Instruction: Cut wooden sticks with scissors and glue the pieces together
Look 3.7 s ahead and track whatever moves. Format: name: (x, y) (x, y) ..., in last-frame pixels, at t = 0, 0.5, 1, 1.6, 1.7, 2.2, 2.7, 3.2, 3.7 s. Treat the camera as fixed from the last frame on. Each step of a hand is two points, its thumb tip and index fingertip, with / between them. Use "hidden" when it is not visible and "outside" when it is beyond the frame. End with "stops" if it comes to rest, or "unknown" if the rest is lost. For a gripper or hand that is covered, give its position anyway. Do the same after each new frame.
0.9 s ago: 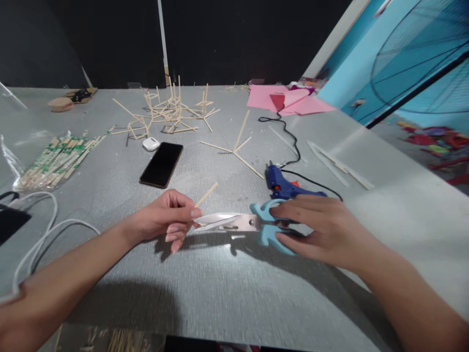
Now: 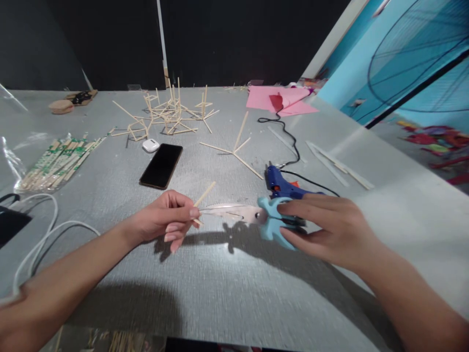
blue-handled scissors: (258, 216) (254, 221) (253, 222) (255, 217) (257, 213) (253, 223) (250, 222) (250, 223) (254, 204)
left hand: (201, 213)/(195, 229) (202, 213)/(187, 230) (202, 215)/(186, 229) (202, 215)/(190, 232) (202, 214)/(191, 231) (198, 212)/(185, 227) (197, 213)/(183, 230) (200, 216)/(185, 232) (201, 212)/(195, 227)
right hand: (277, 221)/(276, 219) (275, 223)/(274, 220) (274, 224)/(270, 221) (276, 221)/(270, 221) (277, 219)/(272, 219) (272, 226)/(270, 219) (270, 225)/(268, 220) (271, 225)/(267, 221) (274, 214)/(272, 211)

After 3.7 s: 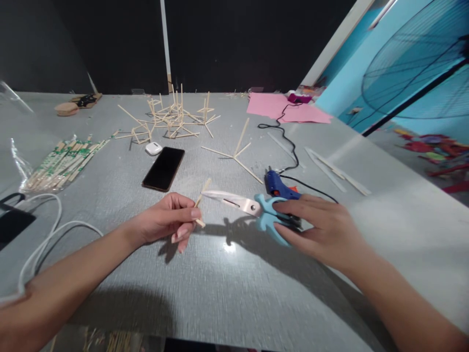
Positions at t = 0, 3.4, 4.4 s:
short wooden stick: (202, 196) (198, 206) hidden
left hand: (204, 214)/(198, 228) (187, 185)/(171, 171) (209, 181)/(203, 188)

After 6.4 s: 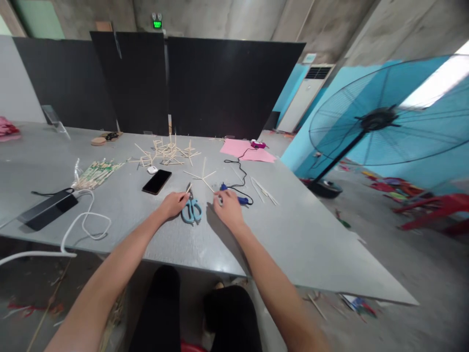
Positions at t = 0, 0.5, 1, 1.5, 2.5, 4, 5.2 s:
blue hot glue gun: (234, 198) (231, 193) (228, 190) (237, 192) stops
short wooden stick: (188, 189) (188, 188) (188, 187) (203, 190) (236, 196) (245, 206) (227, 210)
right hand: (215, 198)/(213, 195) (226, 200)/(236, 194) (225, 192)/(231, 188) (276, 198)/(275, 199) (240, 199)/(236, 197) (244, 199)/(235, 204) (277, 190)/(273, 197)

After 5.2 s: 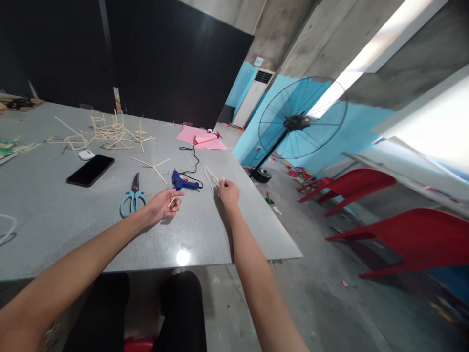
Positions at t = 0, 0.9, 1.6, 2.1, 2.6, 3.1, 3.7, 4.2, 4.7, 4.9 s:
short wooden stick: (172, 202) (172, 204) (169, 199) (169, 198) hidden hidden (173, 192) stops
short wooden stick: hidden hidden (216, 181) (215, 181) (170, 186) (177, 194) stops
left hand: (177, 192)/(184, 194) (178, 198)/(183, 197) (169, 198)/(177, 188) (175, 185)/(178, 187) (167, 176)/(173, 172) (177, 183)/(180, 174) (179, 184)/(185, 179) (175, 181)/(185, 180) unknown
right hand: (221, 179)/(218, 185) (215, 185)/(218, 178) (219, 182)/(219, 179) (218, 183)/(219, 180) (176, 190)/(184, 190) (175, 191)/(184, 196) (173, 193)/(182, 192) (175, 194)/(186, 191) (174, 195)/(183, 189) (174, 197)/(180, 189)

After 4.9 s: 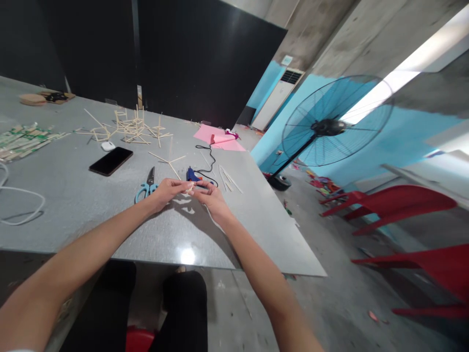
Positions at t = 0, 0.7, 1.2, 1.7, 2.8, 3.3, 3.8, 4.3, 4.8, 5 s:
short wooden stick: (189, 189) (189, 190) (190, 188) (192, 187) (184, 180) (184, 180) (183, 183) stops
short wooden stick: (192, 191) (192, 191) (193, 191) (194, 190) (198, 184) (200, 185) (200, 186) (199, 189) (194, 197) (189, 209)
left hand: (193, 185)/(195, 188) (193, 185)/(195, 190) (194, 186)/(196, 187) (194, 185)/(197, 190) (188, 184)/(188, 179) (189, 185)/(189, 179) (187, 185)/(188, 180) stops
right hand: (189, 192)/(195, 185) (193, 188)/(195, 184) (191, 192)/(194, 184) (192, 191)/(194, 183) (200, 182)/(198, 180) (201, 181)/(199, 180) (203, 181)/(203, 182) (201, 182)/(203, 185) (190, 195)/(198, 201) (186, 204)/(191, 208)

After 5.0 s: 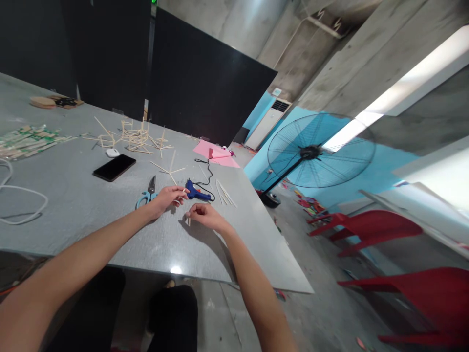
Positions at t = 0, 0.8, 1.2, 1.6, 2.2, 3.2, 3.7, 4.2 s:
short wooden stick: (183, 194) (182, 195) (189, 200) (192, 201) hidden hidden hidden hidden
left hand: (186, 195)/(189, 193) (187, 196)/(189, 194) (193, 198)/(193, 201) (198, 198)/(199, 199) (191, 194)/(194, 197) (192, 192)/(181, 209) (188, 198)/(181, 221) (191, 222)/(187, 222)
right hand: (186, 214)/(191, 217) (191, 235)/(182, 233) (189, 203)/(189, 206) (190, 203)/(187, 204) (231, 200)/(230, 202) (236, 192)/(239, 193) (226, 192)/(238, 190) (228, 196)/(238, 192)

